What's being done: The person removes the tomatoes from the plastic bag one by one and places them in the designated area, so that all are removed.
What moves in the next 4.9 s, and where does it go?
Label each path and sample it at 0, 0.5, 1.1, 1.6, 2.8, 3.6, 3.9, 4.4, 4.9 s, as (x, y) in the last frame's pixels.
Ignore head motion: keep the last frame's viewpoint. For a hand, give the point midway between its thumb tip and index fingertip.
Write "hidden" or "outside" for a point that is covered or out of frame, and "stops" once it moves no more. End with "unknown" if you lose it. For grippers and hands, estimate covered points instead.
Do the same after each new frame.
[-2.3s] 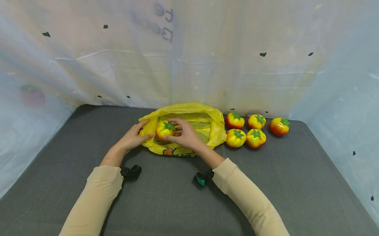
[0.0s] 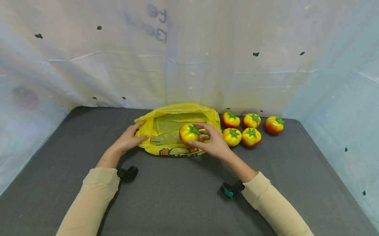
yellow-red tomato with green stem: (189, 134) (195, 132) (205, 132) (216, 129) (237, 127) (250, 127) (253, 128) (262, 128) (271, 128)
right hand: (188, 134) (194, 131) (206, 131) (217, 128) (240, 126) (252, 126) (256, 126) (263, 127) (271, 127)

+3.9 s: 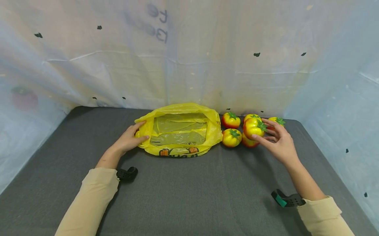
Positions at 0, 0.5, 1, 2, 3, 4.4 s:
yellow-red tomato with green stem: (254, 128) (262, 129) (271, 129) (274, 137) (273, 140) (270, 139)
right hand: (256, 127) (263, 127) (272, 128) (275, 134) (276, 138) (274, 127)

